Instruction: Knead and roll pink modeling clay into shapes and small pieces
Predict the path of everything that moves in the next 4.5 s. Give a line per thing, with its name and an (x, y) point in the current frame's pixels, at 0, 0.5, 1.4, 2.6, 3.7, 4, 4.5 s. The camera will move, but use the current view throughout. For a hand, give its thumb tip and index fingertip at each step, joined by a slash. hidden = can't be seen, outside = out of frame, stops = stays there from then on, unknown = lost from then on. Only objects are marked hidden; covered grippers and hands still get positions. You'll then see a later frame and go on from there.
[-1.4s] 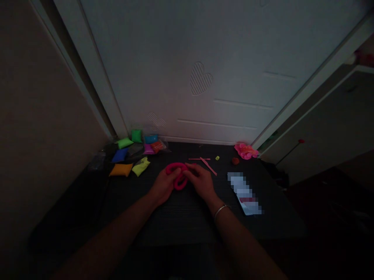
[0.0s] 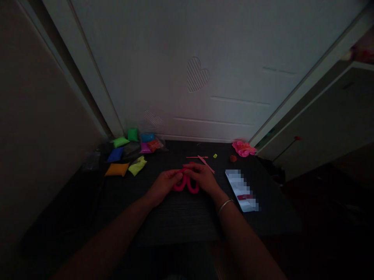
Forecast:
pink modeling clay: (186, 180) (177, 173) (174, 169) (182, 168) (186, 175) stops
left hand: (184, 174)/(187, 172) (178, 166)/(178, 165) (171, 162)/(169, 161) (179, 168)/(179, 165) (187, 180)/(186, 177) (188, 181)/(188, 177) (189, 181)/(189, 177)
right hand: (185, 171)/(183, 166) (181, 174)/(181, 162) (177, 180)/(178, 166) (187, 169)/(185, 160) (190, 167)/(187, 160) (187, 168)/(186, 159) (186, 172)/(185, 159)

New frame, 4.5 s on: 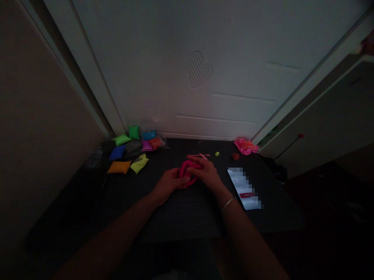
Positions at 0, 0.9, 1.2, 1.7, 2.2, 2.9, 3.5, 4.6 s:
pink modeling clay: (188, 173) (183, 169) (178, 164) (178, 163) (179, 167) (183, 168) (182, 171) (183, 167)
left hand: (191, 179)/(191, 174) (184, 168)/(185, 166) (179, 164)/(180, 161) (177, 163)/(176, 159) (178, 163)/(177, 162) (180, 166)/(179, 163) (183, 168)/(182, 166) (177, 163)/(180, 161)
right hand: (187, 169)/(186, 157) (188, 165)/(186, 163) (187, 165)/(188, 157) (185, 170)/(181, 164) (185, 170)/(182, 163) (187, 166)/(188, 156) (187, 169)/(188, 163) (189, 167)/(189, 156)

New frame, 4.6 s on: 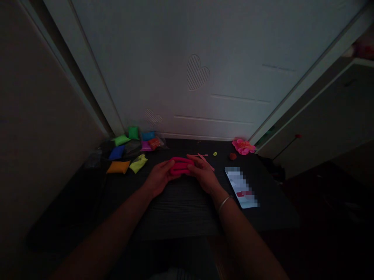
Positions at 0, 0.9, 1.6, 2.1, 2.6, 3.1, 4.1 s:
pink modeling clay: (182, 167) (171, 170) (169, 173) (166, 174) (166, 173) (168, 172) (167, 178)
left hand: (176, 163)/(179, 161) (167, 161)/(180, 159) (170, 162)/(179, 161) (169, 163)/(175, 161) (166, 161)/(173, 161) (164, 160)/(175, 157) (167, 163)/(181, 164)
right hand: (188, 167)/(187, 156) (180, 173)/(177, 163) (172, 178)/(168, 171) (167, 178)/(165, 173) (170, 178)/(167, 172) (172, 178)/(169, 169) (174, 181)/(172, 175)

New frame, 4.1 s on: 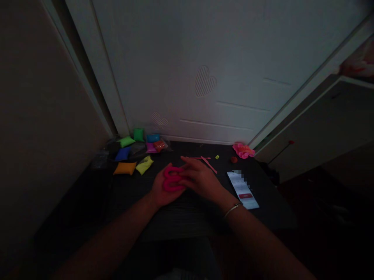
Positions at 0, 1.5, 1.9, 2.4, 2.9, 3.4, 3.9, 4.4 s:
pink modeling clay: (174, 179) (177, 179) (178, 186) (194, 183) (194, 185) stops
left hand: (174, 164)/(187, 166) (174, 165)/(188, 164) (178, 167)/(194, 171) (186, 178)/(186, 176) (190, 190)/(184, 193) (193, 194)/(183, 199) stops
right hand: (181, 183)/(178, 176) (188, 182)/(184, 179) (192, 185)/(188, 181) (195, 191)/(195, 198) (198, 186)/(200, 194) (193, 194)/(200, 199) stops

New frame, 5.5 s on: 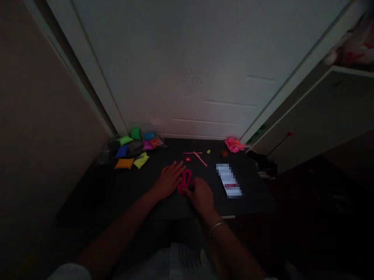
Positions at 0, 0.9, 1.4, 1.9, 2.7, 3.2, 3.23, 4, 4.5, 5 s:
pink modeling clay: (185, 181) (184, 183) (184, 183) (184, 182) (183, 183) (183, 183) (183, 183) (183, 180) (178, 168) (176, 158)
left hand: (181, 179)/(185, 169) (180, 181)/(185, 172) (180, 180)/(185, 172) (180, 181)/(185, 172) (179, 200)/(182, 187) (177, 203)/(181, 189) (177, 203)/(181, 189) (178, 181)/(171, 173) (182, 169)/(181, 166) (179, 156)/(179, 156)
right hand: (184, 188)/(191, 186) (170, 223)/(178, 197) (174, 214)/(182, 194) (170, 213)/(178, 192) (181, 207)/(187, 190) (181, 209)/(186, 192) (181, 208)/(186, 192) (189, 186)/(188, 179) (183, 175)/(182, 174) (176, 165)/(176, 167)

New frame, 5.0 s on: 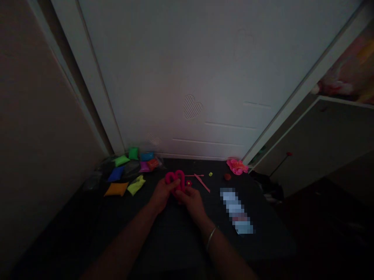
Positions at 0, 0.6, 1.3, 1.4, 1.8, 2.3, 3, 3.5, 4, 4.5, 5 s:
pink modeling clay: (176, 183) (178, 186) (177, 187) (179, 187) (183, 184) (183, 184) (184, 183) (175, 192) (178, 190) stops
left hand: (181, 180)/(179, 180) (171, 172)/(177, 172) (176, 177)/(179, 174) (174, 176)/(180, 175) (181, 184)/(181, 175) (181, 184)/(180, 173) (183, 186)/(182, 174) (180, 181)/(179, 186) (174, 176)/(179, 180) (185, 188)/(182, 185) (181, 183)/(182, 183)
right hand: (176, 191)/(176, 193) (178, 192)/(177, 194) (182, 188)/(181, 187) (185, 186)/(185, 185) (186, 185)/(188, 184) (181, 189)/(184, 181) (178, 192)/(184, 181) (171, 200)/(174, 190) (172, 197)/(177, 185) (180, 193)/(175, 192) (175, 195)/(175, 193)

